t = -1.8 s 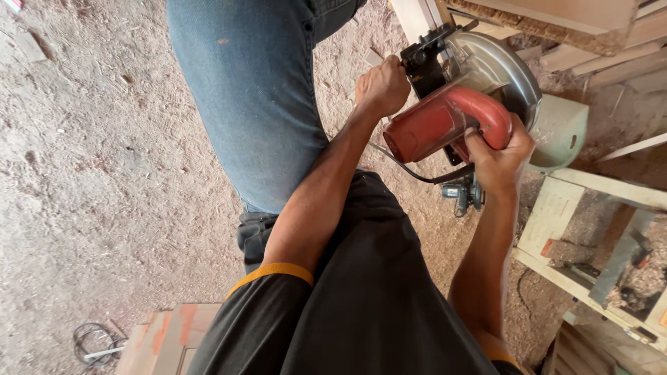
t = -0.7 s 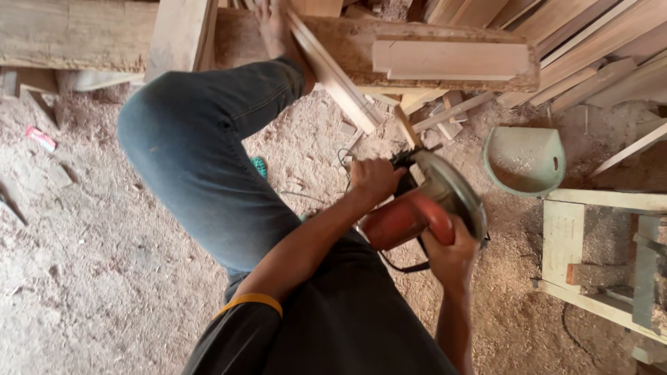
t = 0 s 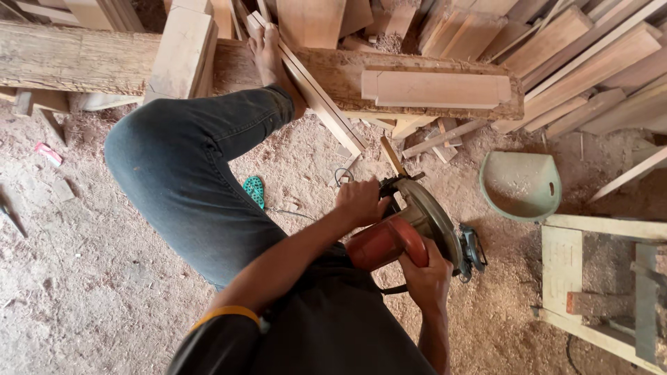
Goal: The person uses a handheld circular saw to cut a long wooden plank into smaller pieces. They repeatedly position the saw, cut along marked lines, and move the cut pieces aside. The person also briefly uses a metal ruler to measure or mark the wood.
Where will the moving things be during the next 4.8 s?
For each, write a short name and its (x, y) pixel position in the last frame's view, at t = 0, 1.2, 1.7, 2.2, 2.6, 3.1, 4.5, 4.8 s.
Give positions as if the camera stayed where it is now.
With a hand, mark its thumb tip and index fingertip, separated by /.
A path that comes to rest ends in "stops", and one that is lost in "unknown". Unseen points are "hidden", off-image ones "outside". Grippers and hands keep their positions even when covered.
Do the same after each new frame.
red circular saw: (404, 231) (396, 212) (381, 186) (375, 180) (370, 180) (376, 179) (391, 189) (383, 180)
left hand: (381, 204)/(372, 199) (368, 179)/(344, 159) (349, 151)/(343, 134) (347, 143)/(341, 133) (343, 144)/(339, 131) (347, 145)/(345, 135) (355, 156)/(346, 133) (350, 143)/(348, 133)
right hand: (401, 249)/(411, 235) (400, 237)/(403, 223) (388, 211)/(387, 197) (383, 201)/(381, 191) (379, 200)/(379, 188) (385, 201)/(385, 193) (398, 212)/(400, 200) (389, 204)/(390, 192)

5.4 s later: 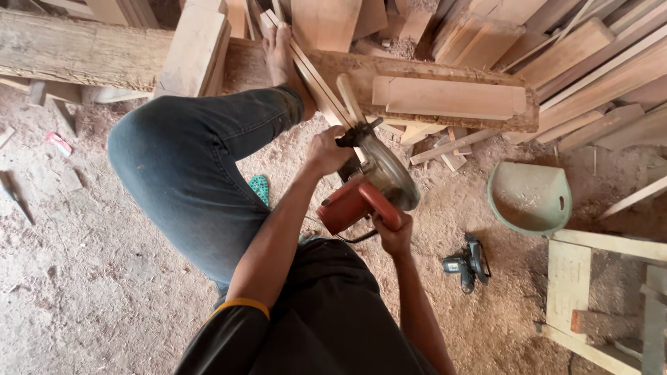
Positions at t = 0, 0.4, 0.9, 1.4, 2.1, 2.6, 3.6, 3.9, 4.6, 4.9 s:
red circular saw: (370, 187) (385, 204) (405, 228) (405, 226) (367, 182) (363, 175) (383, 209) (395, 230) stops
left hand: (348, 153)/(341, 132) (356, 143)/(341, 134) (328, 129)/(336, 130) (327, 131)/(329, 132) (339, 147)/(337, 127) (337, 139)/(337, 124) (344, 150)/(332, 128) (373, 202)/(363, 191) (372, 202)/(356, 206) (357, 200)/(352, 206)
right hand: (374, 215)/(375, 208) (388, 232)/(392, 217) (392, 254)/(402, 234) (399, 255)/(411, 239) (371, 206)/(373, 192) (366, 201)/(370, 188) (383, 231)/(390, 216) (392, 250)/(403, 233) (390, 254)/(399, 238) (391, 254)/(399, 240)

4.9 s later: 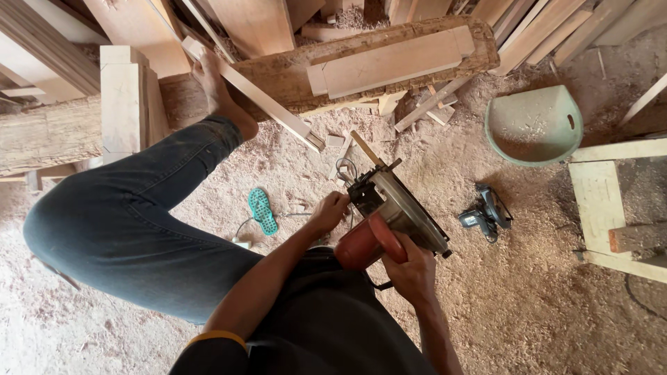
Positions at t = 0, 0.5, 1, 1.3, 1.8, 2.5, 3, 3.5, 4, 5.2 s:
notched wooden plank: (255, 94) (255, 94) (255, 94) (255, 94) (255, 94) (255, 94) (255, 94) (255, 94) (255, 94) (267, 88)
left hand: (347, 195)/(346, 201) (349, 198)/(347, 206) (348, 198)/(346, 204) (348, 197)/(345, 205) (347, 198)/(345, 205) (346, 198)/(344, 204) (342, 202)/(339, 208) (346, 205)/(342, 209) (366, 197)/(350, 210) (279, 123)/(288, 103)
right hand: (386, 250)/(391, 232) (386, 250)/(390, 232) (384, 253)/(386, 233) (383, 254)/(386, 233) (381, 253)/(382, 233) (378, 253)/(379, 231) (373, 253)/(376, 230) (377, 255)/(383, 234) (381, 251)/(387, 232) (387, 259)/(392, 236)

